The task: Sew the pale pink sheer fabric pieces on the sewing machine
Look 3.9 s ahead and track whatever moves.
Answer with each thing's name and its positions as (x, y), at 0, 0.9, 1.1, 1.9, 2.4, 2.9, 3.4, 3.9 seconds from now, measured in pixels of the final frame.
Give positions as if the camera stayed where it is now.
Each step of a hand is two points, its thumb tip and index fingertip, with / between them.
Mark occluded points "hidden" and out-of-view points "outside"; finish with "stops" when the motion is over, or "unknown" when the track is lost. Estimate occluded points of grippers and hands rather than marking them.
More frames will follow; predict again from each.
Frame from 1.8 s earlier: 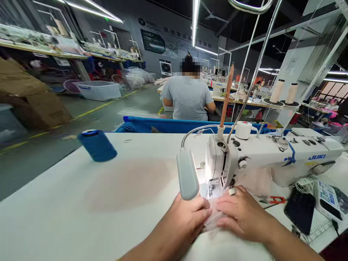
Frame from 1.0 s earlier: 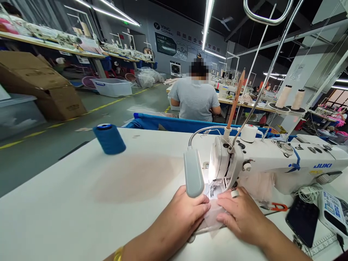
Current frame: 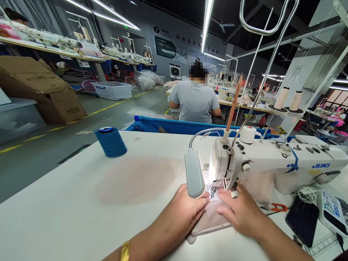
pale pink sheer fabric piece: (213, 205) (211, 197) (206, 197) (211, 212) (213, 213) (213, 210) (212, 207) (212, 196)
right hand: (216, 210)/(215, 197) (219, 210)/(216, 201) (221, 213)/(216, 205) (222, 221)/(216, 224) (222, 220)/(214, 220) (223, 214)/(217, 215) (221, 218)/(213, 217) (220, 207)/(212, 201)

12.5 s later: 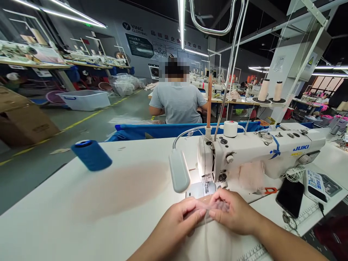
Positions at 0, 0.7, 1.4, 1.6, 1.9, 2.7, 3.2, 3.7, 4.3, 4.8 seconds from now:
pale pink sheer fabric piece: (209, 226) (209, 229) (211, 231) (210, 231) (211, 232) (211, 231) (212, 224) (211, 217) (211, 213) (211, 210)
right hand: (209, 217)/(211, 210) (206, 215)/(207, 209) (209, 211)/(211, 213) (209, 211)/(211, 214) (210, 211)/(212, 215) (212, 202)/(213, 210) (215, 204)/(209, 207) (218, 202)/(210, 208) (220, 200)/(211, 200) (217, 205)/(212, 203)

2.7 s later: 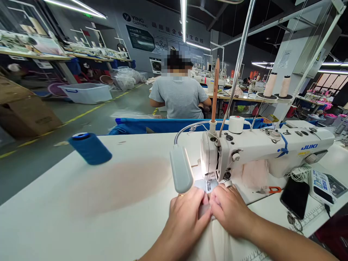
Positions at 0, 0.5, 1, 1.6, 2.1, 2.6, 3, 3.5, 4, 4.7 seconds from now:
pale pink sheer fabric piece: (213, 229) (215, 222) (214, 215) (213, 211) (213, 208) (213, 202) (213, 193) (210, 199) (212, 214) (210, 211)
left hand: (206, 204)/(202, 212) (206, 206)/(209, 214) (203, 205)/(209, 208) (203, 201)/(211, 200) (206, 223)/(211, 202) unknown
right hand: (215, 199)/(216, 207) (217, 201)/(211, 205) (220, 200)/(213, 205) (222, 197)/(213, 197) (219, 202)/(214, 200) (221, 195)/(218, 202) (220, 184)/(222, 194) (218, 197)/(224, 208) (210, 235)/(224, 222) (207, 232)/(207, 206)

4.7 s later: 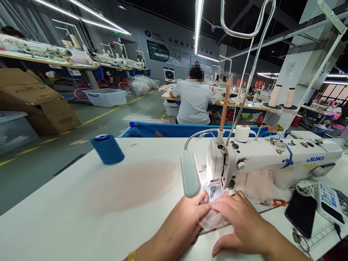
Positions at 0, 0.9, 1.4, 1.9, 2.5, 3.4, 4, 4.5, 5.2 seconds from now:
pale pink sheer fabric piece: (212, 219) (214, 216) (214, 212) (213, 208) (212, 200) (211, 216) (215, 215) stops
left hand: (205, 207)/(208, 218) (202, 222)/(209, 235) (205, 209)/(209, 221) (203, 210)/(211, 219) (209, 199)/(212, 207) (209, 239)/(200, 239) (204, 219)/(206, 229) (206, 218)/(213, 221) (203, 221)/(208, 231)
right hand: (208, 242)/(210, 214) (219, 226)/(224, 229) (217, 221)/(218, 220) (218, 217)/(219, 218) (217, 210)/(213, 204) (222, 216)/(210, 211) (225, 219)/(222, 223) (226, 213)/(219, 216) (223, 220)/(216, 222)

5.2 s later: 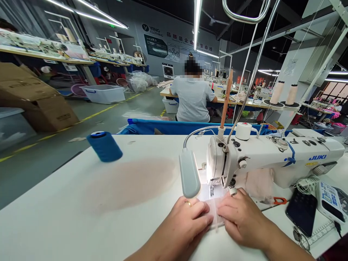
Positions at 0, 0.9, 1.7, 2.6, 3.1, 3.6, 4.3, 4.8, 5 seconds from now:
pale pink sheer fabric piece: (215, 214) (212, 204) (208, 195) (197, 227) (209, 221) stops
right hand: (223, 218)/(216, 221) (225, 212)/(214, 214) (225, 204)/(212, 197) outside (214, 214)/(215, 222) (213, 217)/(219, 228) (211, 220)/(221, 230) stops

